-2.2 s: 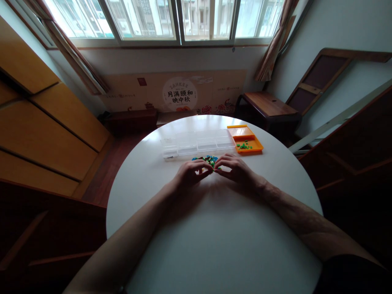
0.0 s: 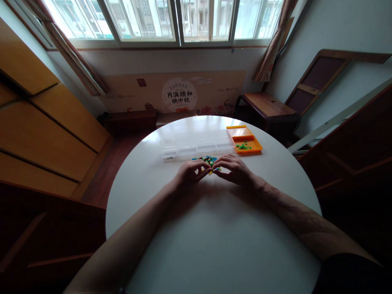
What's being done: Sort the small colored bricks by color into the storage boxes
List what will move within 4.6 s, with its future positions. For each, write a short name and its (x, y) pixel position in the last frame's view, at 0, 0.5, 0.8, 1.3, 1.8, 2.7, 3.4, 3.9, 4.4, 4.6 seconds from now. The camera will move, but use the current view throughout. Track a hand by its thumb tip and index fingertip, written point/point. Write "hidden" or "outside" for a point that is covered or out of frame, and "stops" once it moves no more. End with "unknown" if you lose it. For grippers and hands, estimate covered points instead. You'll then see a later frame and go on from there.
small green brick: (213, 169) (236, 147) hidden hidden hidden hidden hidden hidden hidden hidden
small green brick: hidden hidden hidden hidden hidden (215, 166) (220, 159) (245, 144) hidden hidden
left hand: (211, 171)/(210, 172) (201, 164)/(201, 165) (197, 164)/(199, 165) (199, 169)/(201, 168) (200, 169)/(202, 168) (200, 169)/(202, 168) (200, 168)/(201, 168) (193, 166)/(196, 164) (195, 168)/(197, 166) (197, 170)/(199, 168)
right hand: (215, 172)/(213, 171) (237, 146)/(238, 147) (244, 145)/(245, 143) (221, 165)/(219, 164) (216, 171)/(213, 169) (218, 167)/(216, 166) (222, 161)/(220, 161) (246, 144)/(247, 142) (223, 163)/(220, 163) (220, 168)/(215, 164)

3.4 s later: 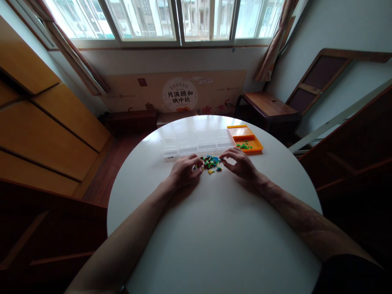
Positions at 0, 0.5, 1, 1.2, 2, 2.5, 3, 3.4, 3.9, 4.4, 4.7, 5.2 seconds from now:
small green brick: (220, 158) (246, 143) hidden hidden hidden hidden hidden hidden hidden hidden hidden hidden
small green brick: hidden hidden hidden hidden hidden (219, 159) (240, 144) (247, 142) hidden hidden hidden hidden
small green brick: hidden hidden hidden hidden hidden hidden hidden hidden (200, 164) (212, 167) stops
left hand: (201, 168)/(202, 167) (193, 165)/(196, 163) (195, 168)/(197, 165) (197, 169)/(199, 167) (197, 168)/(198, 167) (196, 170)/(198, 167) (195, 171)/(196, 168) (194, 170)/(195, 168) (198, 166)/(198, 167) (211, 170)/(212, 170) stops
right hand: (223, 160)/(221, 160) (247, 143)/(247, 141) (223, 163)/(221, 162) (220, 167)/(216, 164) (220, 167)/(217, 168) (222, 162)/(220, 162) (241, 143)/(240, 145) (249, 142)/(247, 142) (226, 157)/(224, 158) (217, 170)/(215, 169) (215, 172)/(213, 172) (216, 172)/(215, 173)

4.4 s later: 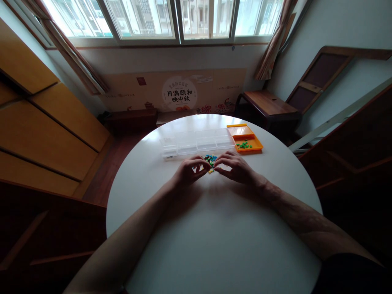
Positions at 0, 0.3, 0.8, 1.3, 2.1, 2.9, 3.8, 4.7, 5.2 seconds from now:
small green brick: (211, 167) (212, 168) (213, 169) (241, 143) hidden hidden hidden hidden hidden
left hand: (211, 170)/(211, 169) (211, 171)/(212, 171) (211, 171)/(211, 172) (200, 165)/(200, 166) (204, 170)/(205, 170) (206, 166)/(207, 166) (208, 168)/(207, 167) (204, 167)/(206, 168) (205, 165)/(205, 166)
right hand: (216, 170)/(214, 169) (215, 172)/(212, 172) (215, 172)/(214, 173) (242, 141)/(243, 144) (225, 157)/(226, 160) (216, 169)/(215, 168) (216, 167)/(216, 167) (241, 145)/(241, 143) (224, 158)/(222, 157)

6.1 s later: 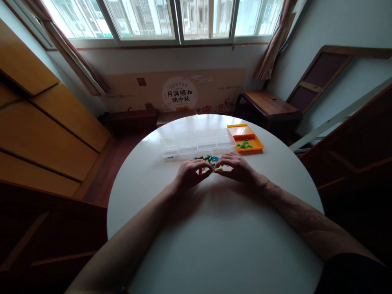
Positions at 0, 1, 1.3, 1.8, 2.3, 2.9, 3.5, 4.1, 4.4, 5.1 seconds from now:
small green brick: (214, 169) (247, 142) hidden hidden hidden hidden hidden hidden hidden hidden
small green brick: hidden hidden hidden hidden hidden (212, 167) (213, 167) (250, 142) hidden hidden
left hand: (212, 171)/(213, 172) (201, 167)/(204, 166) (203, 168)/(206, 164) (204, 169)/(207, 167) (207, 168)/(207, 168) (211, 169)/(209, 169) (211, 170)/(209, 169) (196, 167)/(200, 164) (201, 170)/(202, 168) (194, 178)/(198, 172)
right hand: (216, 172)/(217, 170) (248, 141)/(248, 141) (242, 145)/(242, 145) (222, 164)/(219, 163) (220, 165)/(217, 164) (216, 171)/(216, 168) (217, 170)/(216, 169) (250, 141)/(252, 139) (235, 149)/(234, 148) (224, 168)/(220, 168)

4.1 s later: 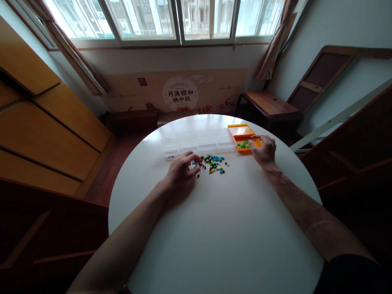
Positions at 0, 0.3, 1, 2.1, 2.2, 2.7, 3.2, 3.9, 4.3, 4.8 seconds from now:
left hand: (197, 167)/(200, 163) (201, 169)/(202, 167) (195, 177)/(199, 172) (196, 172)/(199, 172) (197, 172)/(199, 172) (209, 173)/(208, 170) (212, 172)/(212, 172) stops
right hand: (251, 141)/(253, 139) (235, 149)/(234, 147) (225, 168)/(221, 167) (223, 167)/(221, 169) (223, 167)/(221, 169) (218, 170)/(217, 169) (217, 171)/(216, 171) stops

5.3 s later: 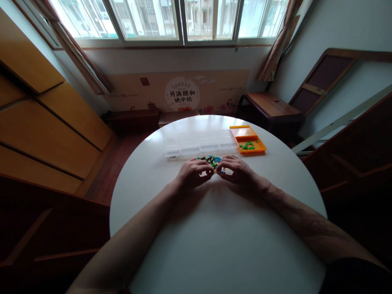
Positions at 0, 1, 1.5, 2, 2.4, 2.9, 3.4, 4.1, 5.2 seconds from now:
small green brick: (215, 170) (252, 148) hidden hidden hidden hidden hidden hidden hidden
small green and dark brick piece: hidden hidden hidden hidden (197, 160) (210, 190) (211, 183) (213, 173) (216, 165)
left hand: (212, 172)/(213, 173) (195, 163)/(198, 159) (197, 164)/(201, 160) (196, 163)/(198, 163) (198, 161)/(198, 161) (201, 162)/(202, 163) (217, 209)/(216, 194) (214, 177)/(211, 178) (216, 166)/(215, 167)
right hand: (219, 172)/(218, 173) (248, 145)/(248, 145) (229, 159)/(228, 159) (229, 160)/(228, 159) (228, 160)/(227, 159) (223, 166)/(221, 165) (224, 165)/(221, 165) (223, 167)/(220, 167) (220, 166)/(220, 165)

